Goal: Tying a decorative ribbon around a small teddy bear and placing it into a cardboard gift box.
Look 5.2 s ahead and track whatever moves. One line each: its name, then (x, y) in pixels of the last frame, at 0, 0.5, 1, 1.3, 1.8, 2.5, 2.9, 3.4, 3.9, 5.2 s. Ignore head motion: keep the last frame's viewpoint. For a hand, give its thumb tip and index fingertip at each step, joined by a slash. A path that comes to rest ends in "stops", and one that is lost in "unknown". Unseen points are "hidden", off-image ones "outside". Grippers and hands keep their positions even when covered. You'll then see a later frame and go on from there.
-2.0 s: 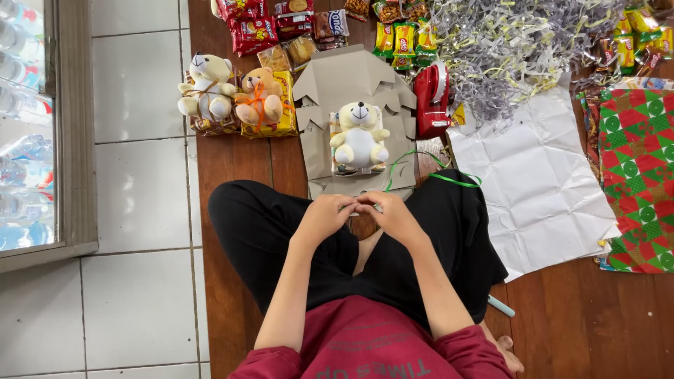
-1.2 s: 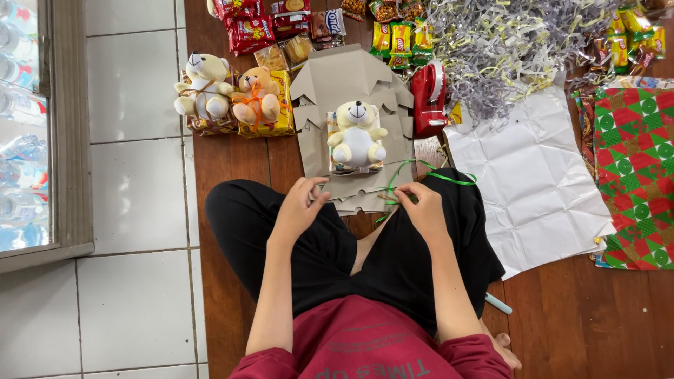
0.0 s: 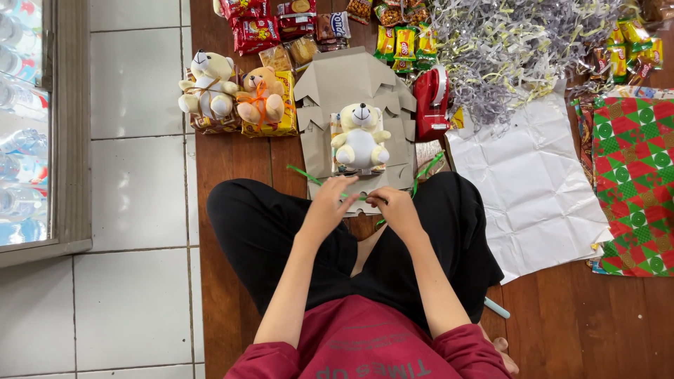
green ribbon: (369, 196) (360, 190) (366, 178) (379, 179) (362, 192) (422, 175) (424, 176) (423, 175) (423, 174) (400, 154)
cream teddy bear on a snack pack: (360, 140) (360, 140) (360, 140) (360, 140) (360, 140) (361, 141) (358, 143) (359, 157) (361, 154) (364, 161)
left hand: (362, 195)/(360, 177) (337, 192)/(331, 191) (279, 181)/(275, 186) (317, 188)/(316, 187) (334, 192)/(332, 192) (326, 177)/(328, 172) (323, 173)/(327, 168) (325, 176)/(326, 179) (328, 174)/(331, 146) (354, 144)/(358, 136)
right hand: (367, 199)/(367, 201) (384, 190)/(385, 191) (463, 173)/(464, 176) (454, 182)/(469, 159) (371, 195)/(370, 199) (391, 169)/(387, 157) (390, 164)/(384, 171) (389, 170)/(386, 175) (395, 169)/(387, 169) (404, 136)/(397, 129)

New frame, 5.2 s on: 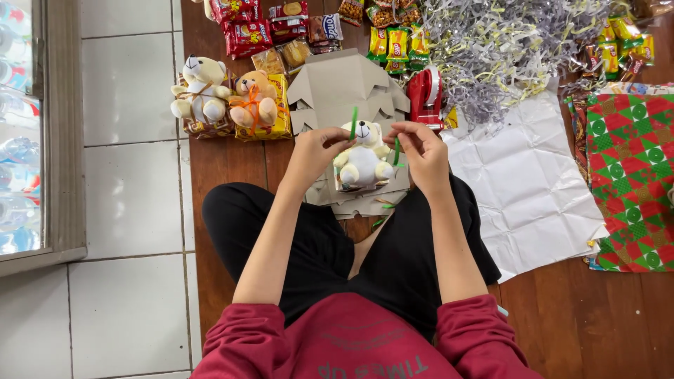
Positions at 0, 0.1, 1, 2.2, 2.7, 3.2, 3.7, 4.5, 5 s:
green ribbon: (397, 153) (387, 160) (340, 156) (383, 155) (383, 147) (386, 150) (392, 156) (368, 155) (365, 158)
left hand: (351, 142)/(355, 135) (346, 136)/(347, 138) (342, 146)/(339, 148) (382, 137)/(388, 138) (397, 133)/(400, 134) (381, 138)/(390, 135) (382, 142)/(385, 140) (316, 144)/(316, 147) (346, 130)/(343, 130)
right hand: (401, 134)/(394, 127) (394, 143)/(388, 133) (359, 177)/(355, 165) (384, 137)/(384, 128) (411, 125)/(411, 123) (374, 168)/(379, 161) (376, 147)/(377, 124) (457, 125)/(457, 116) (381, 162)/(383, 154)

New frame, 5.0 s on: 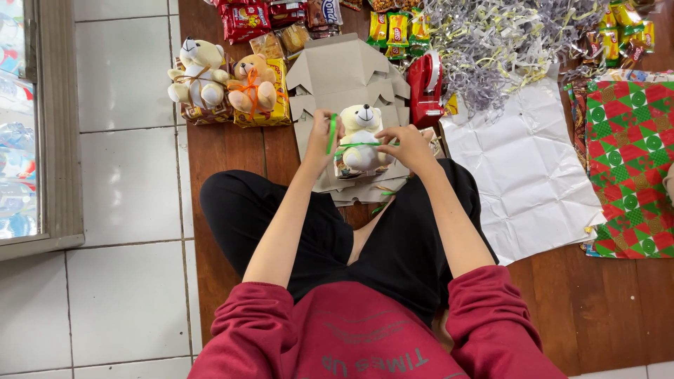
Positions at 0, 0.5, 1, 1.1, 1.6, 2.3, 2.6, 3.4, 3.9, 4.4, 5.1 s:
green ribbon: (359, 145) (362, 154) (360, 155) (360, 154) (361, 159) (361, 159) (362, 157) (358, 158) (358, 163) (367, 144) (367, 143)
left hand: (339, 116)/(337, 116) (362, 153)/(355, 148) (359, 158)/(356, 154) (358, 158)/(357, 149) (355, 159)/(361, 146) (355, 163)/(363, 143) (354, 164)/(361, 141) (362, 201)/(366, 182) (367, 232)/(367, 218) (363, 149)/(361, 146) (357, 150)/(357, 148)
right hand: (376, 149)/(378, 141) (366, 135)/(371, 130) stops

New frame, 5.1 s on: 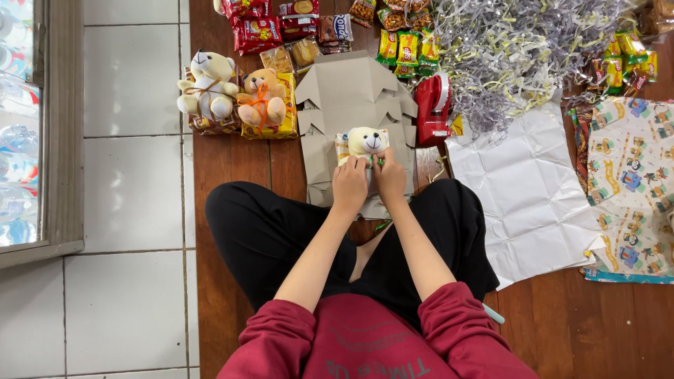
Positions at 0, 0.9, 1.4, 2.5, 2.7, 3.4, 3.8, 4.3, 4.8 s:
green ribbon: (375, 162) (375, 163) (377, 164) (385, 163) (384, 161) (363, 172) (357, 190) (354, 204) (361, 191)
left hand: (365, 169)/(365, 168) (361, 173)/(366, 169) (360, 175)/(365, 173) (367, 176)/(370, 176) (363, 177)/(369, 175) (351, 179)/(357, 174) (347, 169)/(351, 168) (352, 173)/(355, 171) (363, 171)/(358, 170)
right hand: (373, 157)/(379, 161) (372, 158)/(378, 161) (372, 159)/(379, 163) (411, 154)/(419, 157) (451, 157)/(458, 155) (367, 168)/(368, 164) stops

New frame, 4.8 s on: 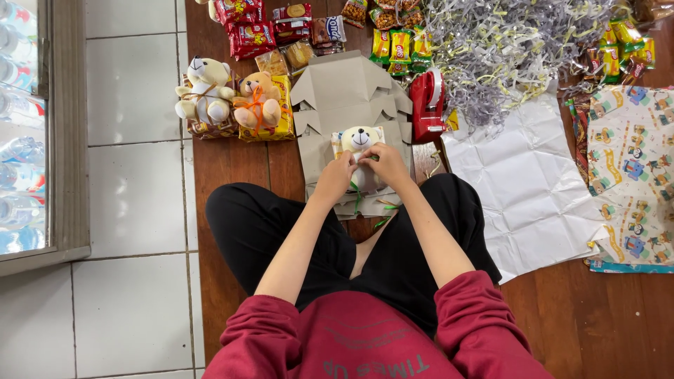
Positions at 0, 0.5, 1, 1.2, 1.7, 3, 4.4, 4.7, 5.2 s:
green ribbon: (356, 187) (357, 196) (367, 163) (365, 163) (357, 165) (354, 170) (356, 174) stops
left hand: (356, 167)/(352, 167) (349, 173)/(349, 170) (347, 176)/(350, 174) (347, 175)/(350, 172) (348, 178)/(351, 171) (356, 194)/(353, 195) (357, 191)/(359, 190) (366, 175)/(364, 171) (359, 156)/(363, 153)

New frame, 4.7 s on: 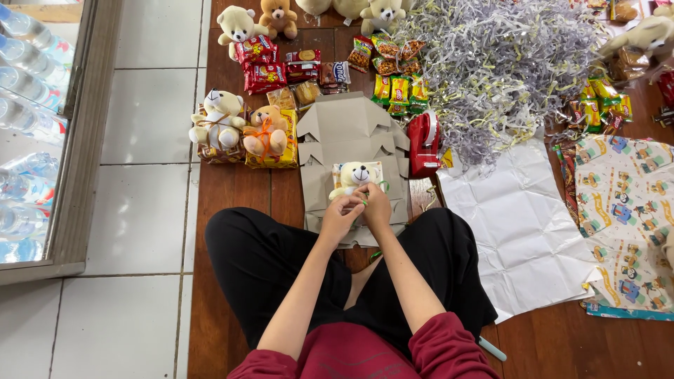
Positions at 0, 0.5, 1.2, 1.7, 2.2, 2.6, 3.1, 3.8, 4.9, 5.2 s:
left hand: (365, 206)/(364, 202) (359, 187)/(363, 185) (359, 190)/(362, 186) (359, 190)/(362, 187) stops
right hand: (355, 191)/(357, 196) (363, 192)/(364, 196) (361, 194)/(361, 197) (362, 193)/(362, 197) (361, 194)/(362, 197) (362, 195)/(362, 196) (359, 191)/(360, 193) (369, 192)/(364, 188) (370, 195)/(373, 191) (370, 194)/(374, 192)

